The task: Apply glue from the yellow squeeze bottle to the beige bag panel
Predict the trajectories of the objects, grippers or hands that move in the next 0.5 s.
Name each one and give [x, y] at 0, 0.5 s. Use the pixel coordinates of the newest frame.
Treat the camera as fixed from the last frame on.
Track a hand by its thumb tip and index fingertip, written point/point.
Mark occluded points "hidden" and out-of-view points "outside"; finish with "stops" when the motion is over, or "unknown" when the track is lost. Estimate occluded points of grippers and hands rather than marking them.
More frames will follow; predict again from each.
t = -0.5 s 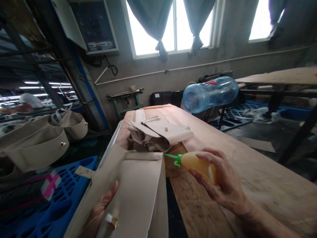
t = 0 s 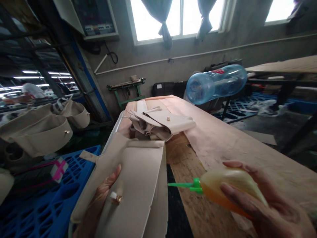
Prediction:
yellow squeeze bottle with green nozzle: [229, 188] [215, 179]
right hand: [222, 176]/[226, 165] [209, 173]/[214, 163]

